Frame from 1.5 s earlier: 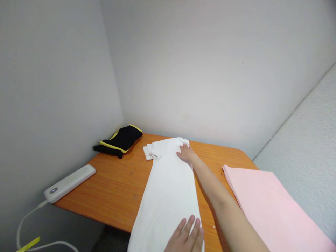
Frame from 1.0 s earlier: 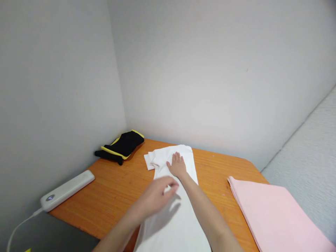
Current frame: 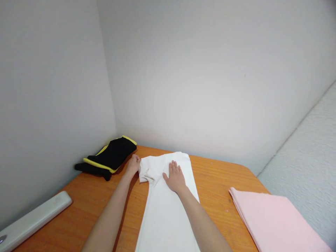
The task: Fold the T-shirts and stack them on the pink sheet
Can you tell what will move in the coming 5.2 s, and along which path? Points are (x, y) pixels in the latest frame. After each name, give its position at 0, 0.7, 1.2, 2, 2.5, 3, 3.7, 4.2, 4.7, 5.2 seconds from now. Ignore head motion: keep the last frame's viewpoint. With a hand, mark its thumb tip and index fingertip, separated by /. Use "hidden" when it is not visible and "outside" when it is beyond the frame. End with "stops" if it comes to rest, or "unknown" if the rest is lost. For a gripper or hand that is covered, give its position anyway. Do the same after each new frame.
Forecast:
white T-shirt: (168, 200) (167, 200) (166, 199) (169, 201) (170, 205) (171, 198) (173, 239) (173, 243) outside outside
left hand: (142, 159)/(140, 159) (144, 158)/(142, 159) (143, 157)/(142, 156) (169, 165)/(169, 164) (172, 176)/(169, 165) (172, 175)/(170, 165) (170, 203)/(173, 190) (163, 232)/(167, 208) outside outside
right hand: (164, 173)/(171, 164) (153, 179)/(152, 177) (158, 185)/(167, 165) (152, 198)/(158, 178) (149, 217)/(147, 199) (173, 168)/(181, 162) (181, 216)/(182, 192) outside/(185, 219) outside outside

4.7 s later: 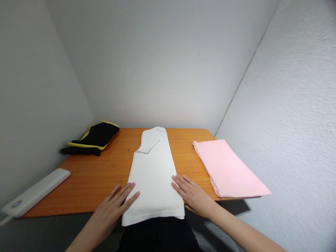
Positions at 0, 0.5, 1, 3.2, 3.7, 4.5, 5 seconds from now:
white T-shirt: (154, 176) (151, 180) (152, 174) (184, 167) (286, 153) (238, 166) (237, 168)
left hand: (124, 214)/(139, 195) (124, 233)/(132, 227) unknown
right hand: (187, 204)/(172, 185) (188, 223)/(175, 216) (187, 177)/(186, 173) (179, 191)/(186, 185) (220, 179)/(226, 184) (252, 176)/(255, 178) (253, 174)/(256, 176)

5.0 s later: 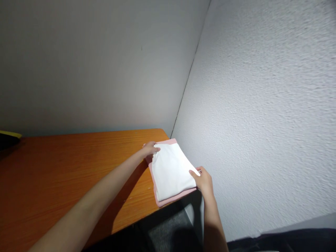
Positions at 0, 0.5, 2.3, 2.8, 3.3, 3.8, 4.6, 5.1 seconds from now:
white T-shirt: (173, 172) (170, 171) hidden hidden (156, 179) stops
black T-shirt with heart print: (6, 141) (6, 141) (6, 141) outside (73, 183) (76, 188) (100, 193) (102, 219)
left hand: (160, 149)/(157, 147) (156, 154)/(154, 152) (69, 143)/(67, 132) outside (3, 215)/(36, 197) (29, 211)/(46, 199) outside unknown

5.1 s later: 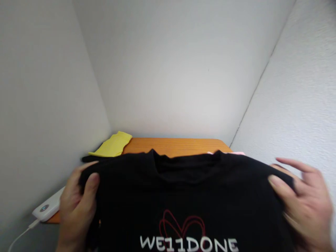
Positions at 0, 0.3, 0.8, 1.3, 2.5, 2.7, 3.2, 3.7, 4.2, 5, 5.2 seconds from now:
black T-shirt with heart print: (186, 206) (170, 191) (169, 194) (168, 184) (170, 180) (170, 181) (168, 182) (168, 182) (167, 188) (157, 196) (155, 197)
left hand: (98, 172)/(99, 165) (134, 155)/(131, 147) (157, 168)/(157, 161) (158, 158)/(157, 153) (164, 186)/(163, 174) (157, 190)/(156, 176) (149, 199)/(147, 183) (209, 229)/(209, 206) unknown

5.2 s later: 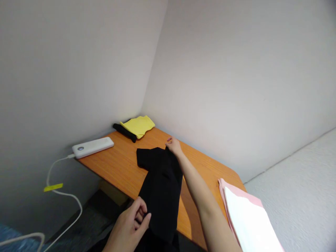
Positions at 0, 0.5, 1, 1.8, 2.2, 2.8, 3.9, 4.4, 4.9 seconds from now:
black T-shirt with heart print: (163, 190) (159, 187) (159, 188) (159, 186) (177, 188) (177, 189) (176, 185) stops
left hand: (150, 214)/(146, 218) (136, 210)/(133, 211) (138, 209)/(137, 216) (161, 165)/(160, 158) (176, 170)/(173, 159) (162, 154)/(156, 152) (185, 157)/(182, 157) (184, 166)/(186, 162) (183, 167)/(186, 162)
right hand: (168, 145)/(168, 142) (162, 148)/(165, 149) (157, 146)/(159, 150) (161, 175)/(171, 164) (178, 177)/(186, 166) (170, 172)/(179, 154) (169, 182)/(173, 171) (168, 187)/(173, 171) (165, 197)/(171, 179)

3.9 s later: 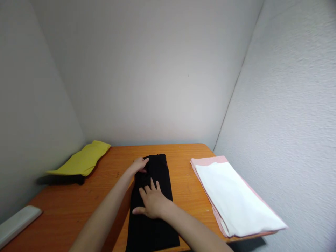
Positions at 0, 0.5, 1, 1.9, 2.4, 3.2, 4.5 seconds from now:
black T-shirt with heart print: (153, 198) (151, 199) (151, 199) (151, 215) (154, 230) (150, 197) (148, 215)
left hand: (151, 162)/(149, 164) (150, 174)/(153, 167) (150, 175)/(153, 167) outside/(146, 213) outside/(150, 237) (138, 193)/(136, 194) (145, 238)/(144, 212)
right hand: (132, 209)/(140, 189) (130, 219)/(138, 190) (127, 235)/(135, 202) outside/(166, 242) outside (165, 186)/(168, 189) (153, 240)/(160, 208)

